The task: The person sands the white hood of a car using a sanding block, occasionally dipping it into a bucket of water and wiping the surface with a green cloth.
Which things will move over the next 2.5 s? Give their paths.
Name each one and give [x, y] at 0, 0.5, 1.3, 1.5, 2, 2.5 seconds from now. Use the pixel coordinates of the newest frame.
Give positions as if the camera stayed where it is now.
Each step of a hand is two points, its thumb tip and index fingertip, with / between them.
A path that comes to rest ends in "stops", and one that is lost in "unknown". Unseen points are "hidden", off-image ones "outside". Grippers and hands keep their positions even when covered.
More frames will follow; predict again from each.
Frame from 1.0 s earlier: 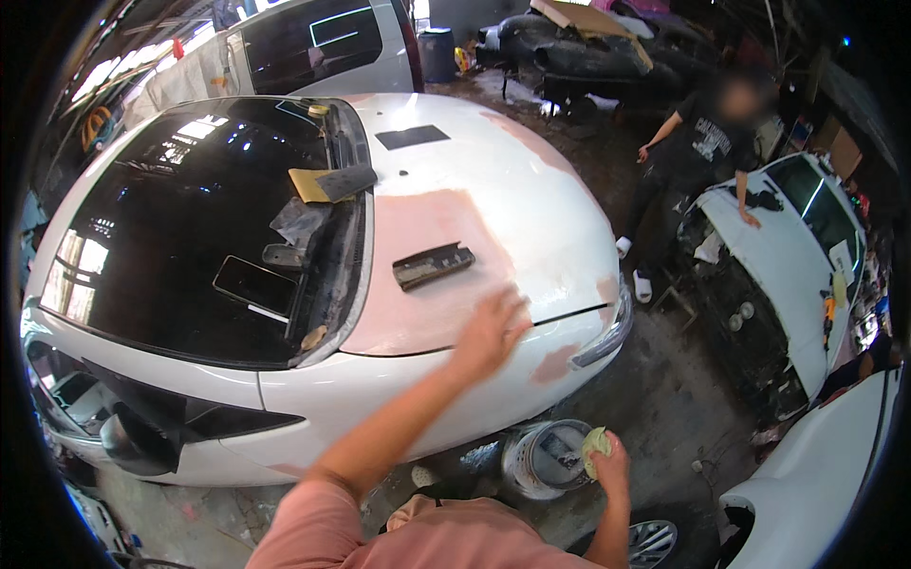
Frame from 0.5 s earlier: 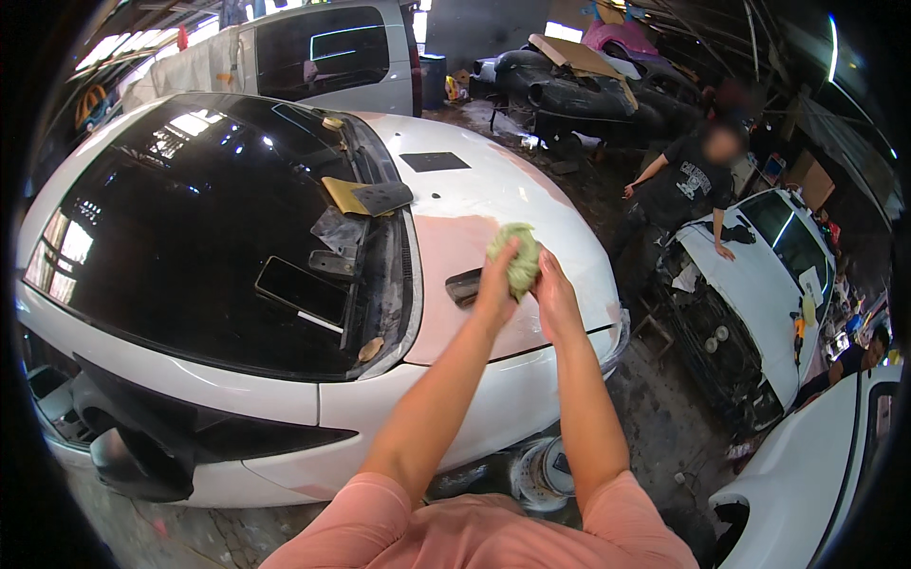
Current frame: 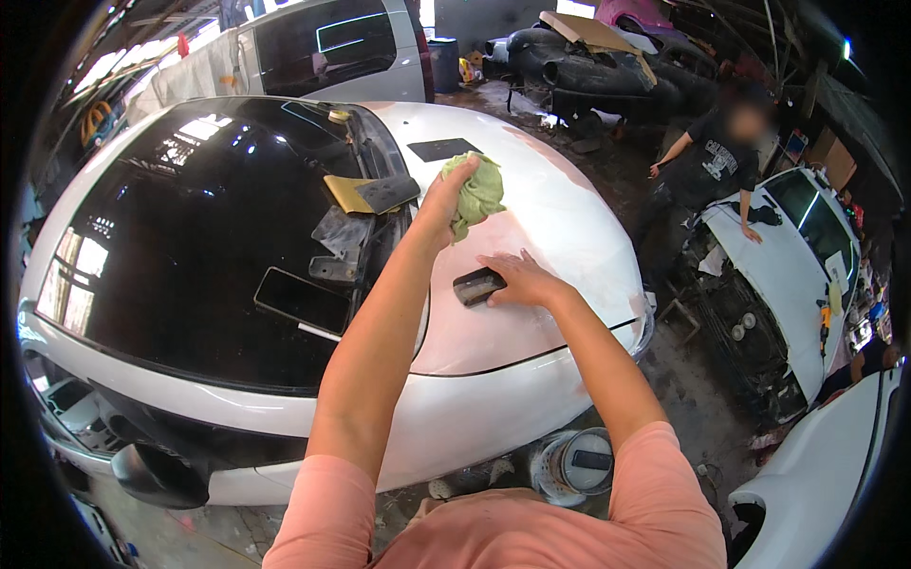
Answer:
green cloth: [475, 192] [482, 256] [466, 239] [452, 242] [464, 240] [477, 237]
black sanding block: [484, 284] [535, 240] [506, 221] [508, 267] [512, 248] [518, 222]
left hand: [473, 162]/[478, 168] [488, 276]/[474, 237] [467, 233]/[458, 219] [453, 237]/[445, 225] [464, 246]/[468, 226] [480, 245]/[467, 228]
right hand: [493, 306]/[481, 262] [523, 240]/[534, 238] [504, 230]/[508, 223] [505, 263]/[507, 253] [511, 249]/[516, 241] [513, 228]/[517, 220]

